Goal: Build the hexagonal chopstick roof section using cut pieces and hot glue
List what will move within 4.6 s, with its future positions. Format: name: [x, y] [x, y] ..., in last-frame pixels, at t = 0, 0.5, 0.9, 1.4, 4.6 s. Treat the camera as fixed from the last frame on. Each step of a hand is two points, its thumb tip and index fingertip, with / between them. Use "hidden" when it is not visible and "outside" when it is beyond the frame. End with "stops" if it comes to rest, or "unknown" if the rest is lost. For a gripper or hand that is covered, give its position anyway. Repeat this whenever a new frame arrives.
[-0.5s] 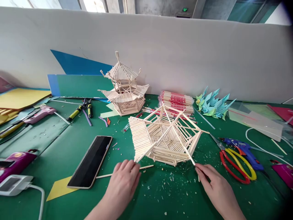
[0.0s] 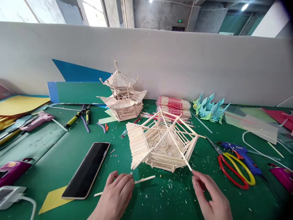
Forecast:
long wooden chopstick: [125, 186] [151, 189] [182, 193] [203, 195] [194, 181]
short cut chopstick piece: [192, 172] [197, 178] [202, 184] stops

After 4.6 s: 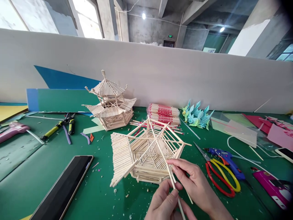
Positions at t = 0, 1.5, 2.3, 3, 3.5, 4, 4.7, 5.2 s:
long wooden chopstick: [177, 197] [177, 214] [177, 204] [182, 201] [185, 205] [185, 208] [189, 208] [188, 204]
left hand: [178, 185]/[182, 190] [175, 197]/[178, 199] [175, 191]/[181, 197] [180, 190]/[185, 194] [178, 180]/[185, 193] [179, 177]/[188, 189] [186, 177]/[188, 186] [188, 179]/[182, 190]
right hand: [174, 167]/[165, 163] [175, 170]/[166, 164] [175, 168]/[164, 161] [174, 169]/[165, 161] [174, 169]/[166, 161] [176, 168]/[165, 161] [193, 194]/[181, 176] unknown

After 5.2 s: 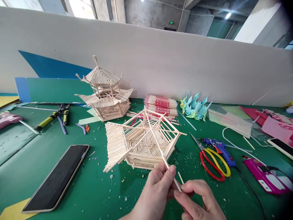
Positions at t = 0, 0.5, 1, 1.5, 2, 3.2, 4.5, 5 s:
hexagonal chopstick structure with unfinished roof: [146, 140] [146, 140] [144, 142] [135, 151] [140, 152] [142, 156] stops
long wooden chopstick: [178, 186] [179, 190] [167, 199] outside outside outside outside outside
left hand: [179, 165]/[173, 175] [175, 164]/[176, 175] [164, 169]/[166, 182] [130, 192]/[127, 214] [141, 194]/[138, 214] unknown

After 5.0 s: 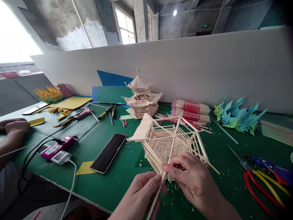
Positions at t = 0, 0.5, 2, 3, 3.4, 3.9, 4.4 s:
left hand: [161, 171]/[165, 192] [128, 149]/[128, 143] [137, 155]/[130, 141] [139, 160]/[129, 141] [139, 159]/[130, 142] [138, 161]/[131, 145] [164, 176]/[161, 190]

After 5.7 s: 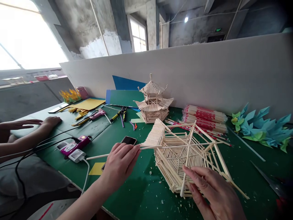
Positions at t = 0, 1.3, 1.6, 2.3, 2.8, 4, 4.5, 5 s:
long wooden chopstick: [125, 152] [131, 147] [131, 147] [131, 147] stops
left hand: [138, 152]/[143, 148] [138, 149]/[145, 145] [139, 149]/[147, 144] [139, 150]/[147, 144] [140, 150]/[147, 143] [136, 150]/[142, 143] stops
right hand: [194, 184]/[183, 171] [192, 184]/[181, 170] [192, 184]/[182, 170] [191, 184]/[181, 170] [191, 185]/[181, 171] [192, 185]/[181, 172] [191, 183]/[181, 172] [184, 175]/[176, 160]

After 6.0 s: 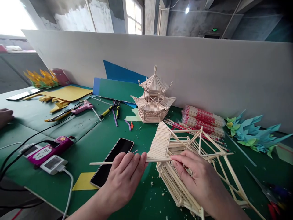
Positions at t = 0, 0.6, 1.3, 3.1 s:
long wooden chopstick: [131, 161] [132, 161] [132, 161] outside
left hand: [140, 165]/[146, 156] [142, 164]/[144, 156] [139, 165]/[145, 157] outside
right hand: [177, 161]/[170, 160] [177, 160]/[169, 162] [177, 160]/[170, 163] [224, 216]/[215, 201]

